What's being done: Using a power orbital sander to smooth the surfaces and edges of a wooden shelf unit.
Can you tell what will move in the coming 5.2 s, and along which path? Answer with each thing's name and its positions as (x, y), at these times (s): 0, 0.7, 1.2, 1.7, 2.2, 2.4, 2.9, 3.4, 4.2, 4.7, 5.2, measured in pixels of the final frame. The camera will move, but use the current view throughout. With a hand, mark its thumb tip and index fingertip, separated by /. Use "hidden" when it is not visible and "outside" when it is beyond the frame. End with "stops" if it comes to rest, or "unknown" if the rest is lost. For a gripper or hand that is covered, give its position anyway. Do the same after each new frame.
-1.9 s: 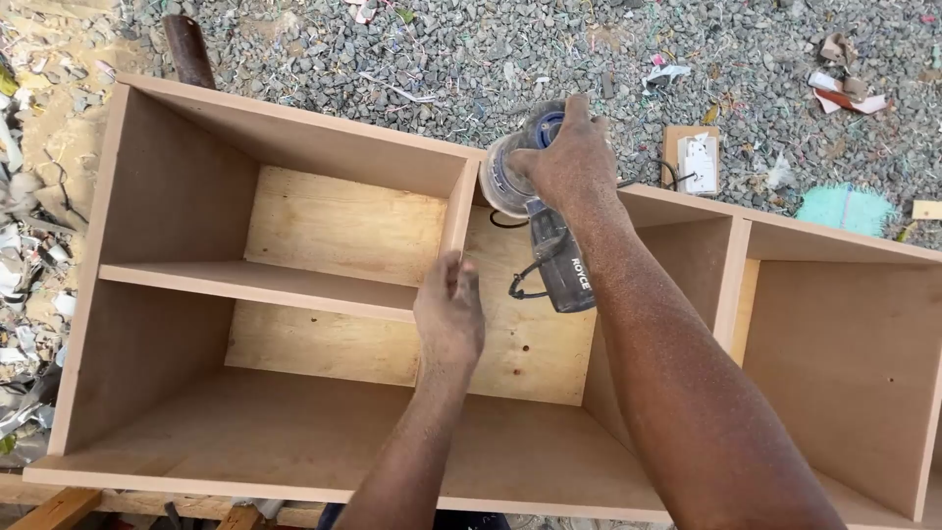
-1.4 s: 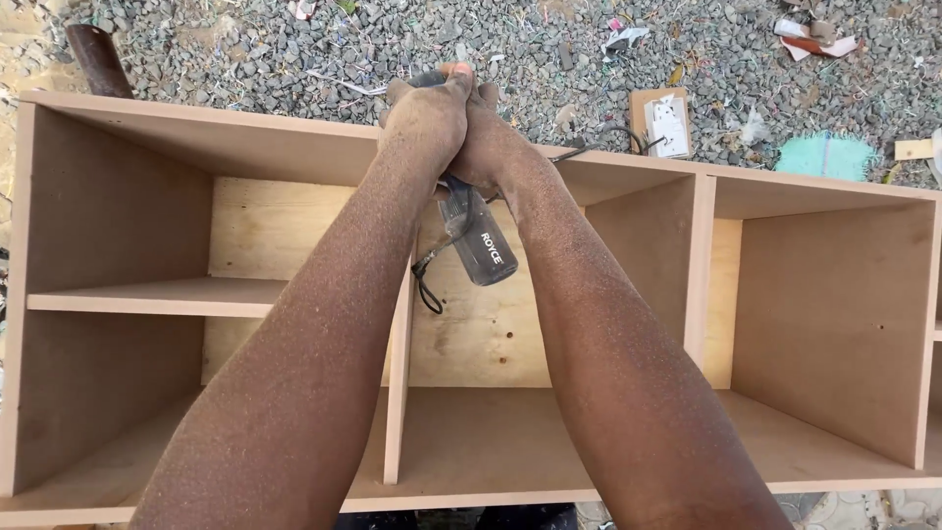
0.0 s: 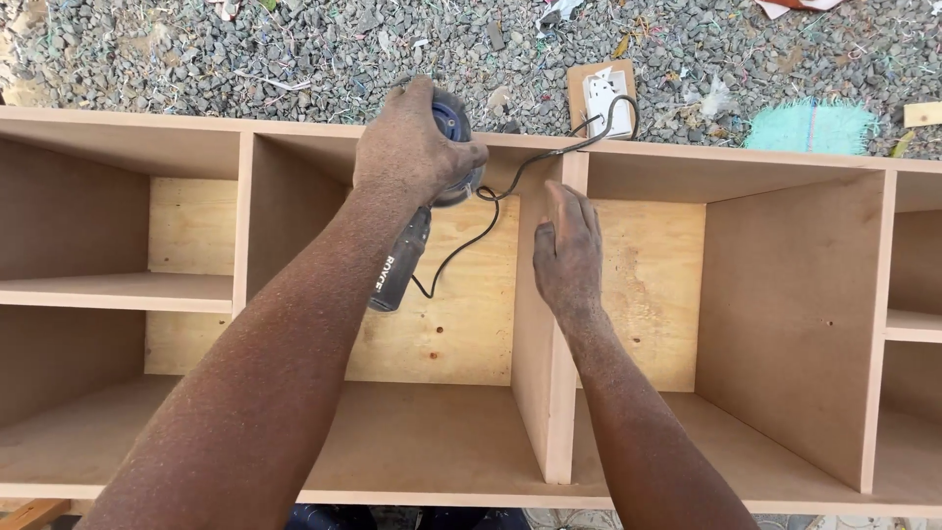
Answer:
blue and grey orbital sander: (439, 159) (499, 186) (346, 134) (248, 94) (256, 113) (225, 173) (280, 293) (206, 275) (213, 162) (203, 213) (213, 435)
left hand: (491, 153)/(446, 108) (519, 90)/(514, 109) (291, 275)/(257, 230) (267, 239)/(279, 254) (247, 246)/(270, 244) (230, 239)/(263, 231) (180, 262)/(222, 254) (144, 249)/(193, 235) (194, 250)/(222, 229) (140, 244)/(195, 232) (93, 401)/(125, 387)
right hand: (553, 220)/(555, 185) (472, 176)/(543, 67) (328, 127)/(349, 47) (226, 79)/outside (248, 112)/(257, 28) (232, 183)/(248, 95) (281, 311)/(329, 259) (185, 307)/(222, 230) (202, 164)/(207, 103) (184, 221)/(194, 148) (216, 491)/(212, 419)

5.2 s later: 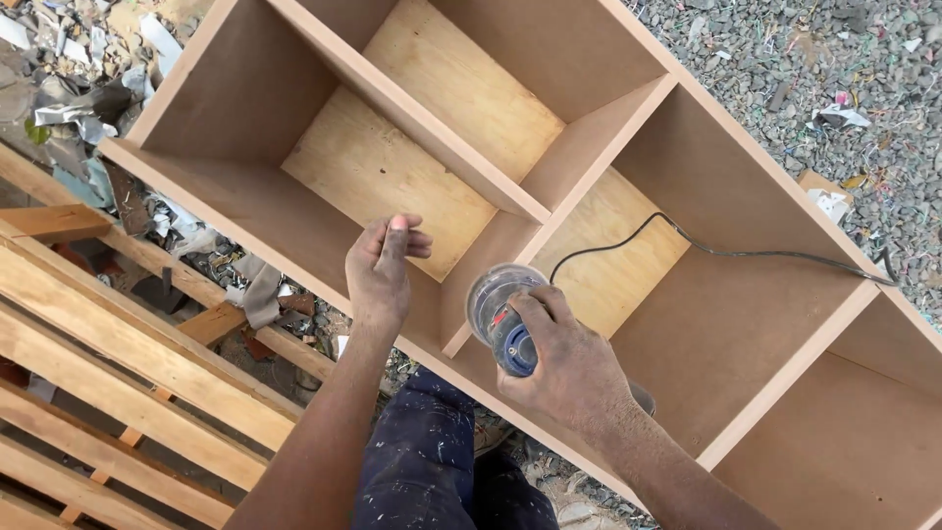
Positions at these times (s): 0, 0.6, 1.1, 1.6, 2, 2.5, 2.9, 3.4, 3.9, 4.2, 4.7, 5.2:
blue and grey orbital sander: (512, 324) (491, 330) (519, 300) (667, 133) (685, 140) (546, 210) (568, 258) (412, 87) (273, 9) (285, 29) (562, 252) (506, 325)
left hand: (398, 216)/(418, 218) (407, 261)/(411, 254) (366, 233)/(390, 231) (477, 211)/(483, 189) (525, 251)/(526, 205) (398, 160)/(394, 103) (352, 212)/(341, 178) (271, 126)/(238, 82) (238, 136)/(207, 83) (257, 153)/(202, 84) (417, 237)/(394, 207) (456, 294)/(438, 246)
right hand: (500, 376)/(511, 308) (478, 377)/(496, 311) (507, 344)/(534, 278) (675, 131)/(728, 79) (696, 138)/(754, 89) (523, 226)/(574, 168) (563, 274)/(614, 221) (397, 94)/(428, 15) outside (272, 28)/outside (547, 281)/(586, 215) (490, 376)/(507, 304)

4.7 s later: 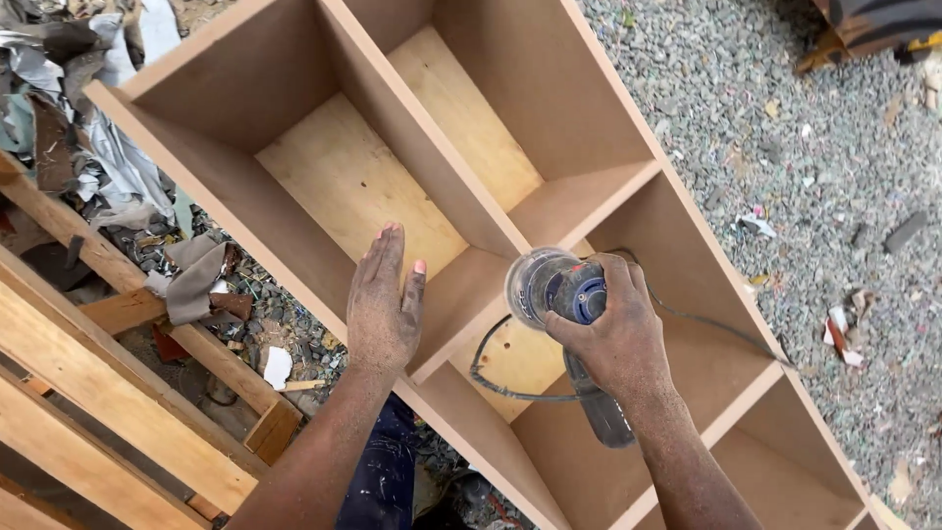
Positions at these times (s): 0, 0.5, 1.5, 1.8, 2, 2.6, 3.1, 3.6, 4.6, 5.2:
blue and grey orbital sander: (559, 297) (491, 359) outside outside outside outside outside outside outside (677, 521)
black power cord: (493, 386) (493, 386) (627, 404) (625, 425) outside outside stops
left hand: (418, 258)/(396, 224) (472, 320)/(448, 270) (587, 421)/(569, 425) (597, 422)/(598, 415) (697, 514)/(724, 517) outside/(619, 505) (618, 437)/(599, 420) (566, 450)/(547, 433) (564, 452)/(545, 448) (596, 483)/(556, 455)
right hand: (544, 322)/(584, 268) (469, 409)/(495, 339) outside outside outside outside outside outside/(665, 529) outside/(672, 527) outside/(694, 507)

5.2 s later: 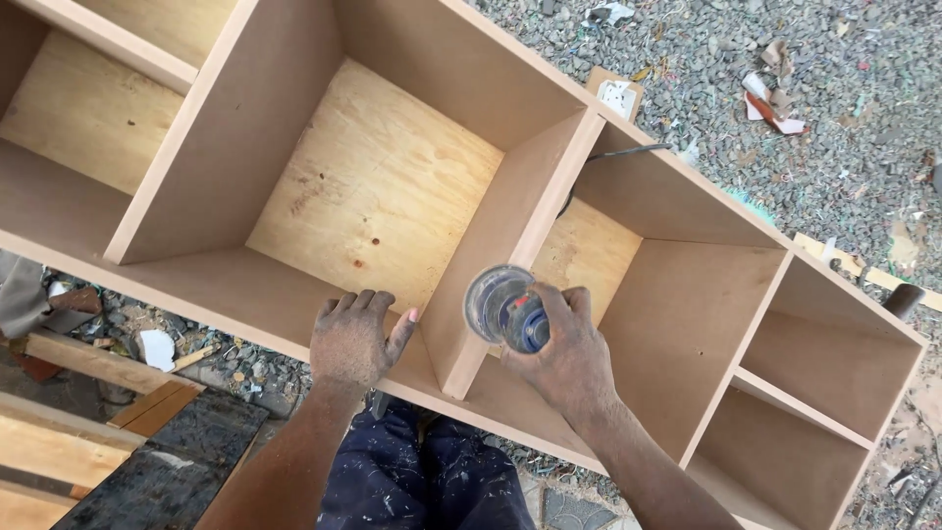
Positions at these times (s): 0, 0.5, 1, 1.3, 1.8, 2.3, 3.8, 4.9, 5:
blue and grey orbital sander: (509, 311) (603, 152) (585, 226) (616, 154) (586, 230) (636, 125) (605, 178) (528, 301) (513, 337)
left hand: (414, 307)/(391, 303) (463, 330)/(455, 305) (447, 287)/(467, 305) (457, 279)/(466, 312) (449, 287)/(466, 313) (450, 284)/(462, 307) (445, 293)/(462, 307) (412, 337)/(403, 313) (409, 339)/(398, 312)
right hand: (500, 345)/(530, 291) (606, 146)/(642, 103) (576, 236)/(614, 187) (612, 155)/(651, 107) (575, 253)/(600, 196) (628, 125)/(654, 62) (613, 183)/(638, 125) (521, 311)/(544, 259) (507, 353)/(522, 295)

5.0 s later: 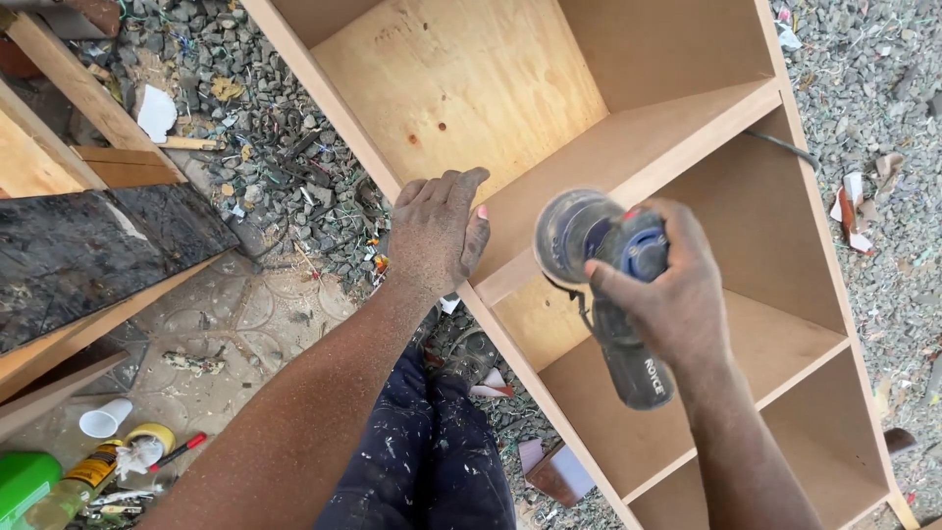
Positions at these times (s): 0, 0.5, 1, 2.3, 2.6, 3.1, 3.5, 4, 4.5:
blue and grey orbital sander: (603, 258) (658, 181) (520, 267) (628, 220) (666, 210) (573, 271) (554, 309) (651, 253) (795, 162)
left hand: (482, 207)/(484, 175) (461, 168)/(473, 158) (485, 195)/(483, 155) (521, 174)/(530, 178) (497, 195)/(512, 200) (483, 213)/(506, 212) (478, 233)/(495, 232) (564, 163)/(564, 173) (611, 167)/(569, 204)
right hand: (591, 269)/(635, 218) (650, 154)/(697, 113) (460, 219)/(473, 162) (613, 246)/(649, 180) (651, 226)/(698, 170) (545, 315)/(595, 247) (539, 370)/(578, 309) (676, 288)/(711, 269) (835, 174)/(865, 167)

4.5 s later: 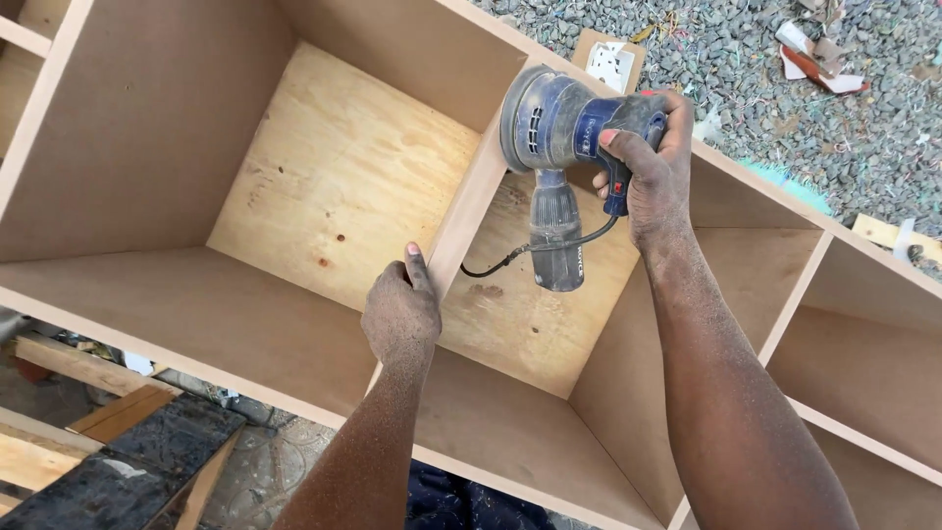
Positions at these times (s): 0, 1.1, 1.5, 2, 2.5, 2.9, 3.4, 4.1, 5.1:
blue and grey orbital sander: (567, 140) (557, 162) (508, 261) (505, 356) (582, 491) (519, 525) (268, 503) outside outside
left hand: (410, 243)/(417, 282) (443, 157)/(445, 195) (434, 166)/(439, 193) (423, 235)/(424, 231) (400, 502)/(414, 442) (295, 452)/(264, 392) outside/(238, 486) outside/(521, 508) outside/(437, 517)
right hand: (605, 132)/(639, 102) (611, 152)/(595, 163) (562, 247)/(541, 260) (555, 335)/(548, 341) (568, 519)/(619, 457) outside/(555, 512) outside/(294, 472) outside/(545, 521) outside/(502, 513)

